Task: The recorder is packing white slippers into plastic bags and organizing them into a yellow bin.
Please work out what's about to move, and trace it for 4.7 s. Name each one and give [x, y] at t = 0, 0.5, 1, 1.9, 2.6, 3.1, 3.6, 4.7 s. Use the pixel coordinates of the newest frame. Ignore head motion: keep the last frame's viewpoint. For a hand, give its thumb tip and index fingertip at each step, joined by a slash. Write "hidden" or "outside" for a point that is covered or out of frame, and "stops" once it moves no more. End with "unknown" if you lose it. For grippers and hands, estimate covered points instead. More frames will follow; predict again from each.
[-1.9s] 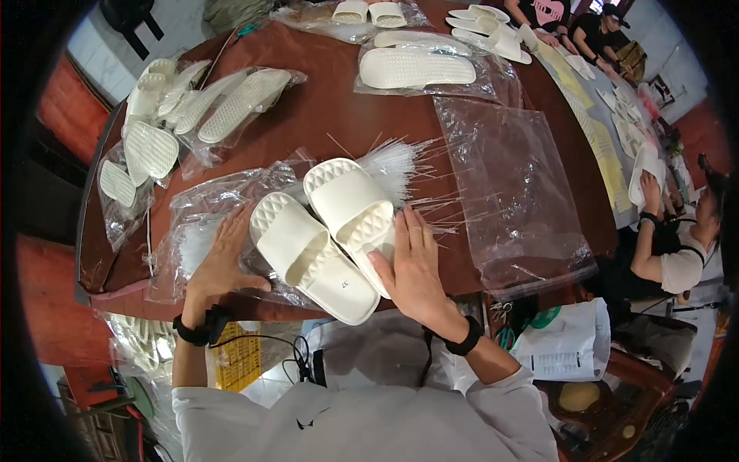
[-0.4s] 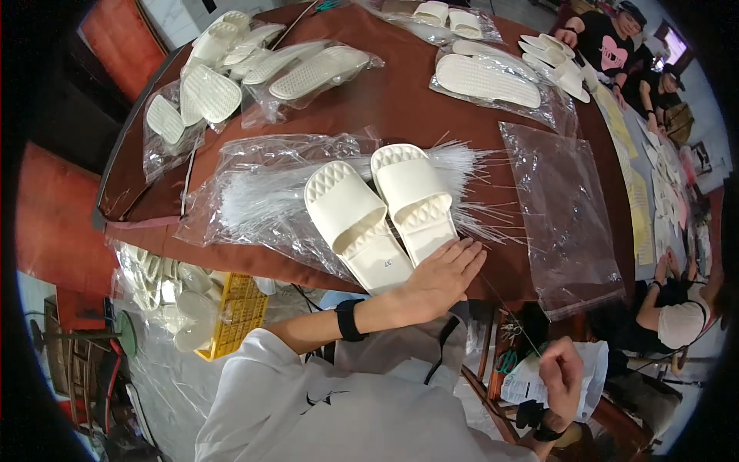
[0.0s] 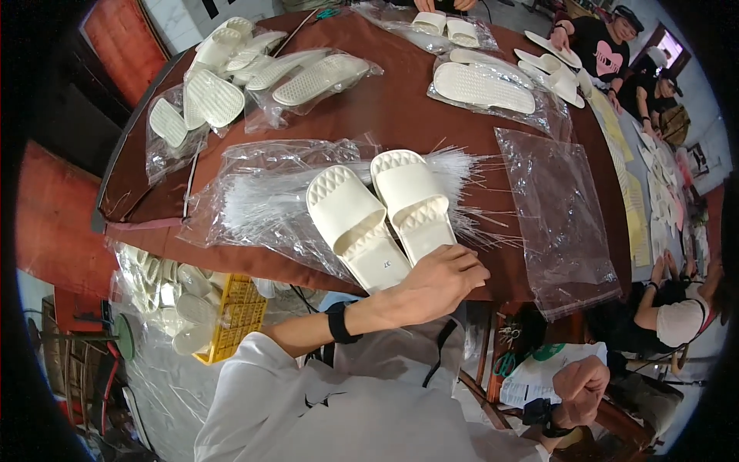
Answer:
white slipper: [356, 231] [356, 231] [356, 231] [356, 231] [356, 231] [356, 231] [354, 234] [352, 247]
thin clear plastic tie: [502, 327] [479, 328] [458, 294] [443, 316] [381, 296] [380, 243] [358, 213] [390, 229]
left hand: [473, 285]/[484, 271] [398, 354]/[415, 276] [369, 319]/[405, 315] [343, 283]/[383, 287] [404, 322]/[418, 335] [310, 209]/[324, 196] [338, 192]/[341, 192] [379, 224]/[391, 223]
right hand: [580, 403]/[569, 383] [511, 318]/[511, 323] [508, 292]/[508, 297] [504, 318]/[504, 320] [386, 297]/[386, 298] [387, 246]/[399, 254] [366, 229]/[374, 234] [361, 279]/[378, 285]

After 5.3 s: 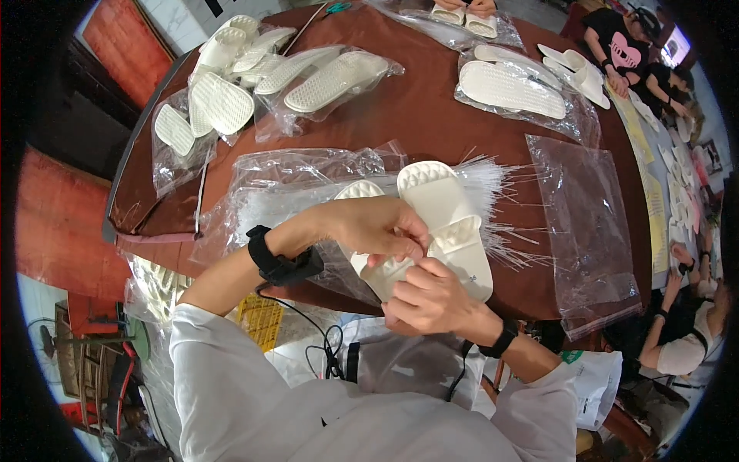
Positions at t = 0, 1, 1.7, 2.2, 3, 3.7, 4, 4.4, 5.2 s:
thin clear plastic tie: [424, 254] [414, 190] [406, 190] [408, 188] [417, 187] [416, 196] [413, 195] [411, 199] [410, 205]
left hand: [412, 259]/[408, 267] [410, 180]/[412, 182] [413, 190]/[414, 193] [417, 185]/[417, 192] [410, 188]/[408, 189] [412, 201]/[407, 199] [408, 203]/[407, 187] [406, 205]/[400, 188] [408, 207]/[401, 189]
right hand: [394, 310]/[404, 307] [460, 244]/[455, 239] [436, 218]/[431, 205] [437, 222]/[429, 205] [424, 191]/[427, 188] [422, 201]/[427, 196] [420, 203]/[428, 196] [421, 207]/[427, 205] [423, 209]/[428, 207]

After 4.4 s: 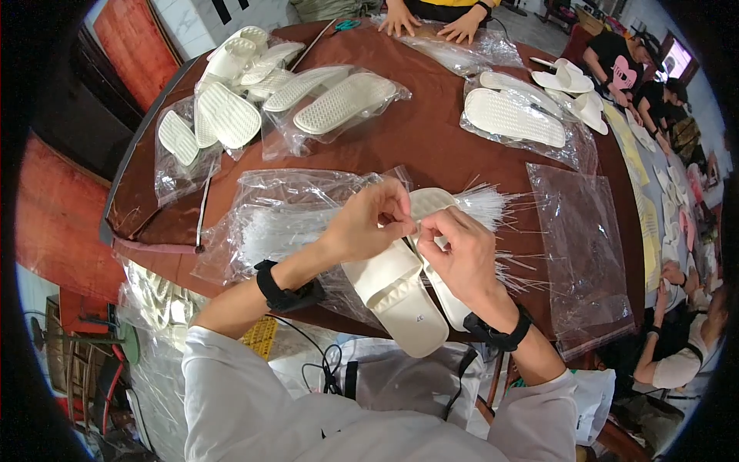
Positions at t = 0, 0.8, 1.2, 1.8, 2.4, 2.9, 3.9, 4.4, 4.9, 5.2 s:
white slipper: [395, 289] [395, 289] [395, 289] [395, 289] [395, 289] [395, 289] [617, 285] [623, 251] [640, 263] [640, 263]
white slipper: [441, 266] [441, 266] [441, 266] [441, 266] [441, 266] [444, 254] [638, 222] [646, 246] [667, 271] [667, 271]
left hand: [411, 230]/[406, 214] [414, 232]/[407, 215] [416, 231]/[407, 217] [414, 225]/[412, 226] [419, 225]/[419, 227] [371, 220]/[368, 191] [501, 302]/[518, 276] [534, 336]/[563, 306] [525, 344]/[549, 316] [417, 174]/[426, 135]
right hand: [426, 233]/[432, 231] [428, 235]/[433, 234] [428, 234]/[432, 232] [431, 228]/[438, 229] [429, 232]/[434, 231] [467, 267]/[470, 257] [630, 267]/[624, 265] [636, 242]/[635, 248] [575, 296]/[579, 282] [528, 303]/[533, 291]

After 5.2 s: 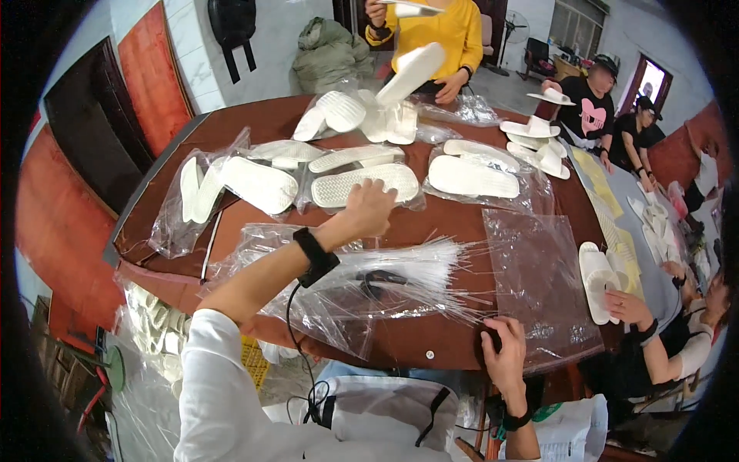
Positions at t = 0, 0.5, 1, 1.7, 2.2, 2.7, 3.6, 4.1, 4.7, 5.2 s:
white slipper: [364, 186] [358, 183] [358, 190] [388, 190] [408, 195] [434, 233] stops
white slipper: [356, 157] [355, 160] [378, 166] [371, 146] [365, 161] [401, 189] stops
clear plastic bag: [361, 179] [358, 179] [361, 182] [374, 162] [400, 138] [441, 97] [428, 240] [431, 273] [434, 267] [498, 271]
left hand: [385, 230]/[393, 198] [385, 205]/[393, 196] [388, 249]/[394, 236] [370, 96]/[370, 96] [407, 66]/[408, 70] outside [382, 121]/[375, 122] [377, 209]/[370, 208] [369, 307]/[354, 293] [409, 314]/[406, 306]
right hand: [487, 334]/[491, 323] [486, 336]/[489, 323] [486, 330]/[489, 320] [477, 322]/[478, 305] [465, 224]/[467, 212] [468, 197]/[467, 182] [514, 244]/[510, 252] [504, 279]/[501, 278] [506, 289]/[503, 297] [555, 301]/[553, 308]

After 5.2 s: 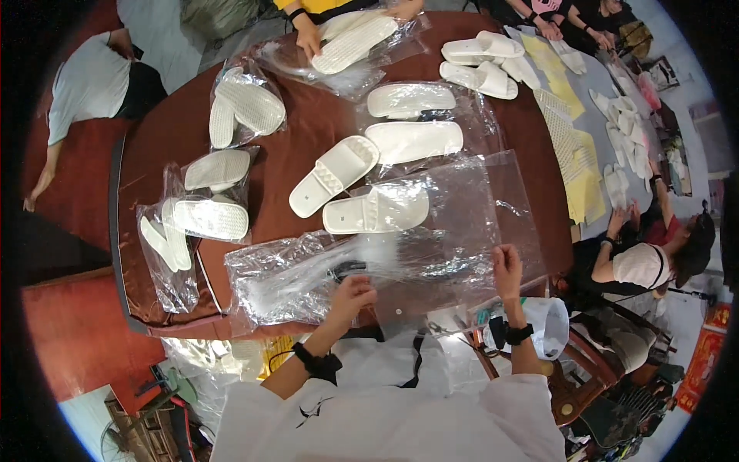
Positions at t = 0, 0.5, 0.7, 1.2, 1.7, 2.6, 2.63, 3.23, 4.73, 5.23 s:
white slipper: [375, 210] [375, 210] [375, 210] [375, 210] [375, 213] [383, 216] [388, 221] [418, 235] [415, 230] [415, 230]
white slipper: [334, 176] [334, 176] [334, 176] [334, 176] [334, 176] [338, 192] [342, 198] [377, 246] stops
clear plastic bag: [436, 245] [483, 228] [476, 225] [483, 225] stops
thin clear plastic tie: hidden hidden [428, 259] [353, 203] [348, 196] [338, 209] [343, 216] [400, 249] [388, 264] [389, 267]
left hand: [373, 292]/[370, 280] [446, 260]/[441, 252] [441, 259]/[436, 254] [396, 225]/[371, 215] [391, 206]/[365, 199] [362, 200]/[345, 199] [367, 207]/[351, 207] [409, 247]/[394, 244] [381, 261]/[386, 259] [380, 265]/[388, 264]
right hand: [496, 249]/[494, 254] [533, 226]/[540, 220] [504, 245]/[521, 225] [462, 269]/[479, 241] [462, 269]/[479, 242] [462, 268]/[479, 240] [462, 268]/[479, 240] [463, 265]/[480, 239] [390, 269]/[392, 265] [389, 273]/[391, 266]

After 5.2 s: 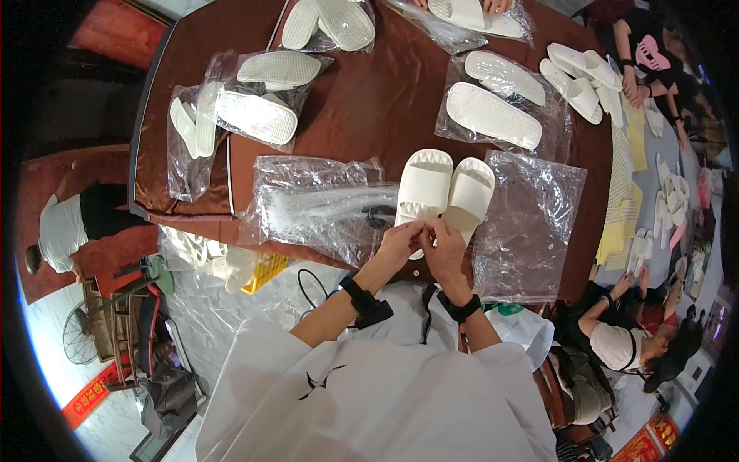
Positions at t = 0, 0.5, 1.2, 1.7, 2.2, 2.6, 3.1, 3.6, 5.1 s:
white slipper: [466, 202] [466, 202] [463, 205] [524, 224] [592, 241] [586, 246] stops
white slipper: [421, 199] [421, 199] [419, 200] [491, 238] [565, 240] stops
thin clear plastic tie: hidden hidden hidden hidden hidden hidden [428, 234] [370, 256] [281, 257]
left hand: [418, 222]/[425, 223] [421, 221]/[422, 219] [401, 201]/[394, 187] [453, 226]/[460, 211] [478, 256]/[496, 241] [451, 243]/[461, 228] [414, 245]/[418, 231] [361, 273]/[366, 259] [276, 259]/[280, 255]
right hand: [424, 232]/[430, 227] [434, 229]/[439, 221] [437, 203]/[443, 209] [509, 242]/[505, 242] [579, 244]/[578, 248] [544, 252]/[552, 245] [491, 270]/[492, 260] [448, 273]/[447, 266] [437, 370]/[457, 380]

